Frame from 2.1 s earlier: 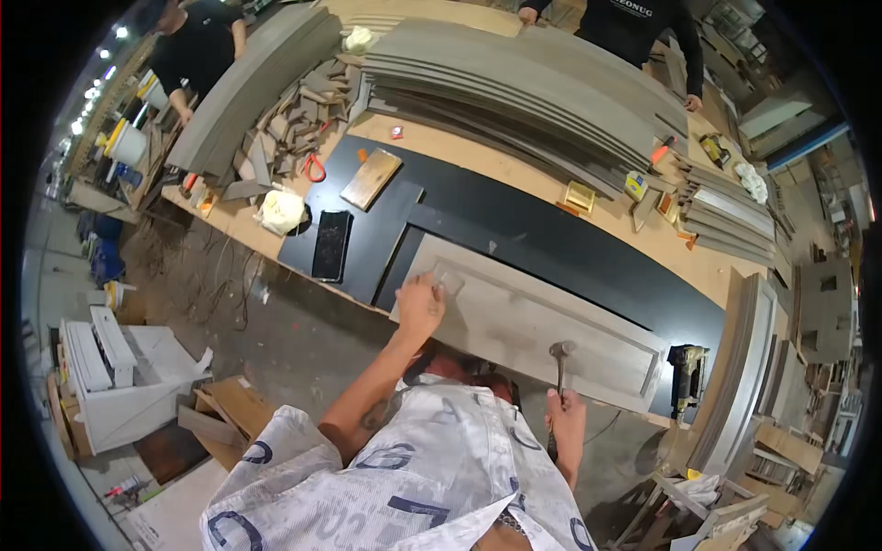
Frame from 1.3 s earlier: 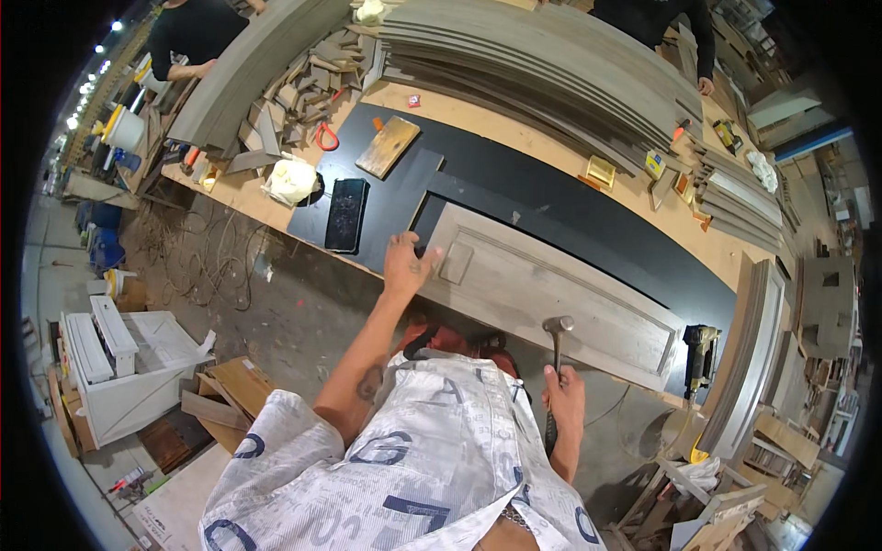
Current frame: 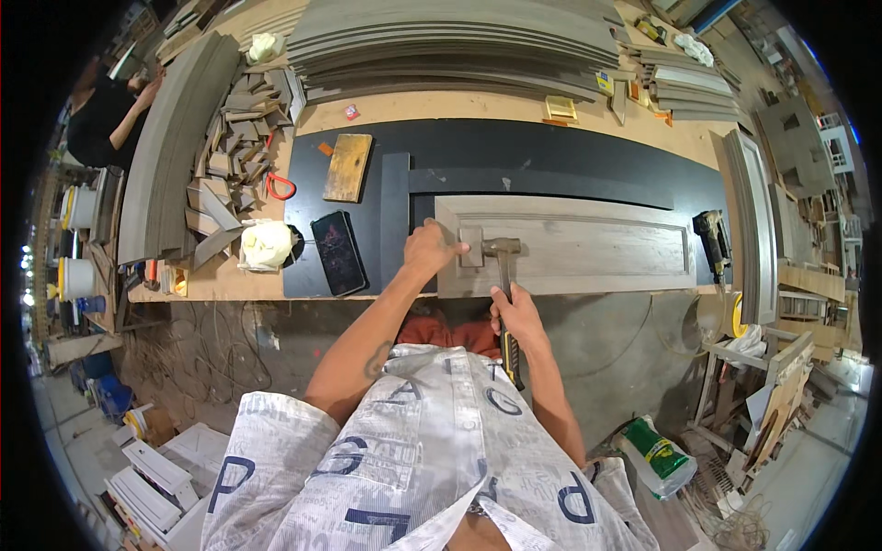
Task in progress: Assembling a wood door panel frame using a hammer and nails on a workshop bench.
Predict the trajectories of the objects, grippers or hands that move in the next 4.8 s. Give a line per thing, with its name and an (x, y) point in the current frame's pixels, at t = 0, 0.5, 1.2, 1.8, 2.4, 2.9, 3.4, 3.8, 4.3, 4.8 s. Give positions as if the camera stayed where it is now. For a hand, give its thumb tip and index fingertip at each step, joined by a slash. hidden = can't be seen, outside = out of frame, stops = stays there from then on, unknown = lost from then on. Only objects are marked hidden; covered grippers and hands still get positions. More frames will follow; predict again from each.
left hand: (467, 252)/(431, 232) (464, 253)/(429, 232) (461, 254)/(428, 231) (464, 254)/(431, 233) (462, 252)/(427, 239) (464, 254)/(431, 235) (458, 253)/(424, 237) (444, 247)/(419, 232) (463, 258)/(418, 217) (456, 258)/(410, 215)
right hand: (493, 289)/(499, 301) (491, 288)/(496, 301) (491, 286)/(495, 299) (499, 282)/(501, 299) (498, 283)/(500, 301) (510, 277)/(509, 295) (485, 283)/(487, 297) (489, 284)/(489, 298) stops

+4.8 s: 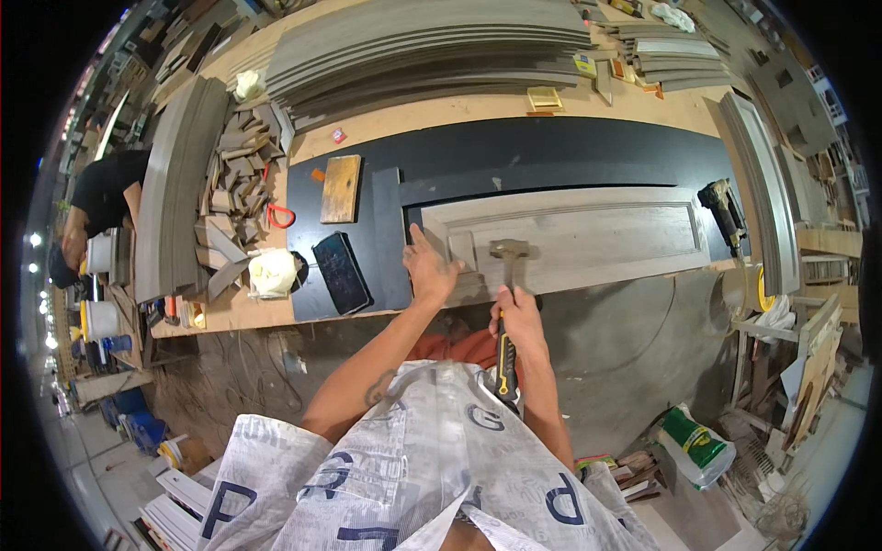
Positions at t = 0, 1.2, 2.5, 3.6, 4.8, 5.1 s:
hammer with black and yellow handle: (509, 284) (498, 283) (556, 255) (418, 250) (426, 250) (443, 235)
grey framed door panel: (568, 241) (570, 241) (562, 232) (561, 252) (563, 251) (561, 258)
left hand: (459, 266)/(409, 229) (462, 263)/(416, 226) (477, 277)/(453, 260) (469, 292)/(440, 302) (472, 289)/(444, 295) (466, 293)/(428, 291)
right hand: (498, 289)/(497, 306) (489, 286)/(491, 301) (560, 268)/(572, 275) (417, 260)/(404, 256) (424, 259)/(417, 265) (439, 250)/(426, 238)

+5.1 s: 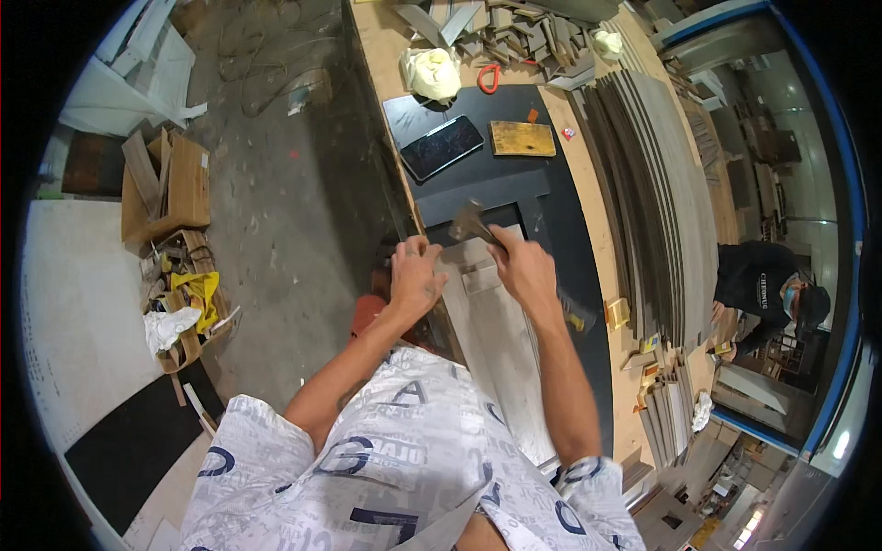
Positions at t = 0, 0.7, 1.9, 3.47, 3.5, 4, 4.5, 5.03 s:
hammer with black and yellow handle: (504, 248) (495, 366) (483, 319) (474, 301) (474, 301) (480, 319) (486, 341) (484, 308)
small grey wood block: (481, 277) (481, 277) (480, 268) (475, 262) (474, 261) (478, 268) (468, 252) (475, 262)
left hand: (440, 276)/(436, 239) (493, 241)/(500, 207) (489, 262)/(487, 230) (491, 258)/(490, 225) (490, 256)/(490, 223) (491, 258)/(497, 227) (486, 232)/(492, 198) (479, 253)/(481, 227)
right hand: (491, 247)/(496, 231) (493, 363)/(500, 361) (484, 314)/(474, 311) (485, 298)/(471, 296) (482, 294)/(468, 293) (491, 312)/(476, 309) (487, 333)/(474, 335) (485, 305)/(471, 309)

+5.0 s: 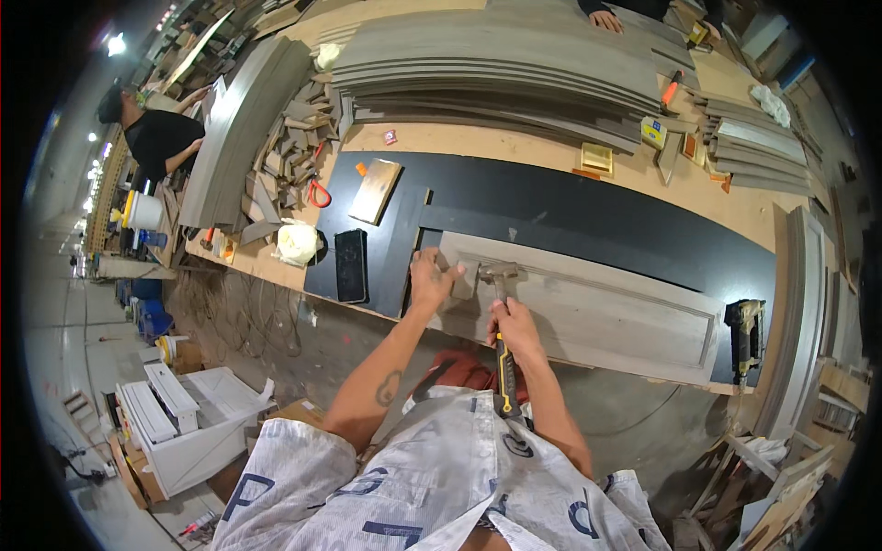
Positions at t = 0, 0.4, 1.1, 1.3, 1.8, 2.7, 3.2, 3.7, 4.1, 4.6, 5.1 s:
hammer with black and yellow handle: (502, 303) (496, 303) (524, 310) (535, 314) (568, 336) (433, 271) (440, 270) (441, 272) (454, 266) (542, 259) (542, 265)
grey framed door panel: (584, 304) (581, 305) (584, 307) (580, 305) (579, 307) (575, 308) (582, 308) (578, 316) (570, 316) (593, 302) (586, 301)
left hand: (460, 273)/(440, 258) (460, 269)/(437, 246) (467, 264)/(451, 241) (451, 237)/(440, 221) (434, 300)/(426, 279) (450, 316)/(437, 309) (452, 315)/(438, 310) (452, 318)/(442, 313) (452, 318)/(438, 307) (465, 250)/(449, 225) (453, 283)/(439, 260)
right hand: (498, 301)/(495, 314) (490, 295)/(485, 310) (522, 300)/(514, 309) (534, 305)/(526, 315) (559, 336)/(563, 349) (427, 281)/(424, 271) (436, 279)/(437, 273) (439, 282)/(442, 279) (451, 282)/(455, 274) (531, 259)/(540, 261) (530, 267)/(540, 272)

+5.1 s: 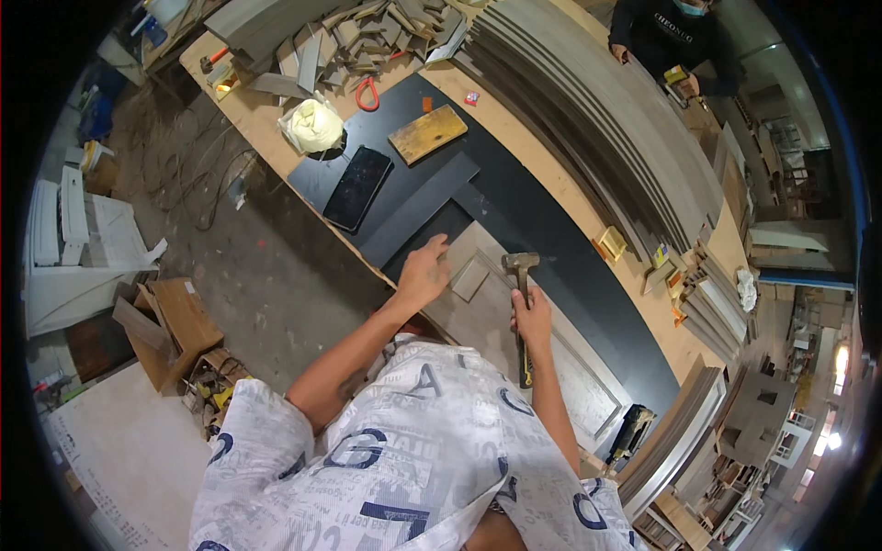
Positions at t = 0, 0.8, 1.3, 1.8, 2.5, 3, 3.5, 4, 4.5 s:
hammer with black and yellow handle: (524, 295) (545, 333) (554, 475) (541, 491) (536, 494) (521, 488) (524, 488) (561, 427) (560, 422)
small grey wood block: (470, 278) (480, 283) (579, 398) (595, 420) (587, 400) (588, 400) (589, 405) (587, 408) (579, 411)
grey framed door panel: (531, 340) (527, 338) (527, 338) (527, 338) (531, 333) (531, 337) (536, 346) (537, 346) (525, 359)
left hand: (444, 264)/(444, 236) (476, 302)/(484, 276) (575, 408)/(587, 392) (582, 443)/(594, 441) (612, 395)/(617, 388) (585, 397)/(614, 403) (591, 404)/(619, 404) (589, 412)/(606, 414) (582, 412)/(598, 414)
right hand: (514, 291)/(518, 298) (536, 332)/(534, 338) (554, 472)/(544, 473) (543, 489)/(537, 487) (540, 491)/(533, 489) (524, 486)/(517, 484) (526, 486)/(522, 483) (551, 430)/(567, 424) (551, 423)/(567, 419)

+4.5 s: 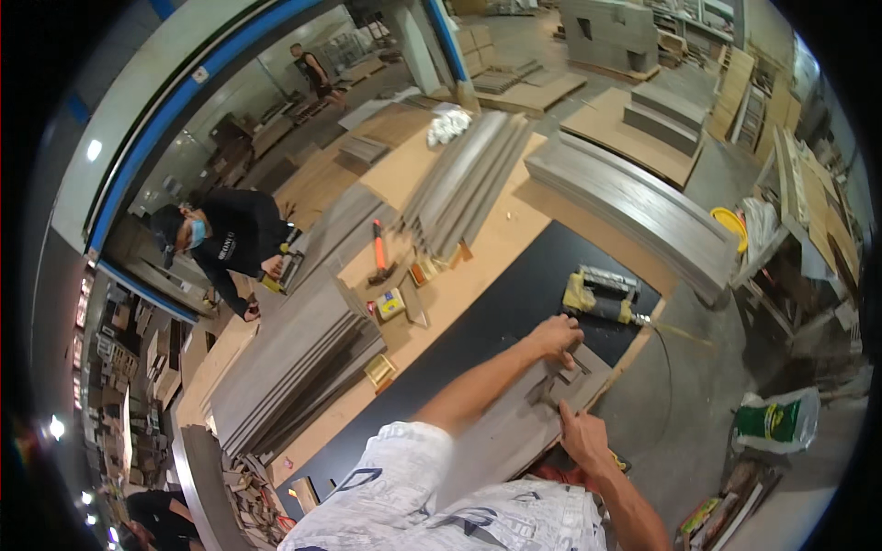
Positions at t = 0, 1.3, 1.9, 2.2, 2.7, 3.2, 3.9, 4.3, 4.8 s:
hammer with black and yellow handle: (565, 413) (570, 418) (641, 427) (625, 423) (587, 419) (588, 408) (592, 407) (639, 381) (626, 369)
grey framed door panel: (515, 424) (523, 419) (513, 422) (518, 423) (526, 422) (519, 416) (502, 422) (501, 420) (493, 422)
left hand: (569, 370)/(579, 341) (575, 370)/(591, 345) (591, 372)/(595, 348) (584, 375)/(597, 347) (591, 375)/(605, 351) (576, 372)/(594, 346) (572, 375)/(587, 347) (576, 378)/(582, 345) (575, 379)/(578, 348)
right hand: (563, 425)/(563, 404) (572, 428)/(573, 411) (636, 437)/(640, 423) (626, 437)/(630, 425) (588, 426)/(590, 411) (584, 414)/(586, 404) (590, 418)/(591, 407) (638, 375)/(633, 388) (628, 369)/(630, 382)

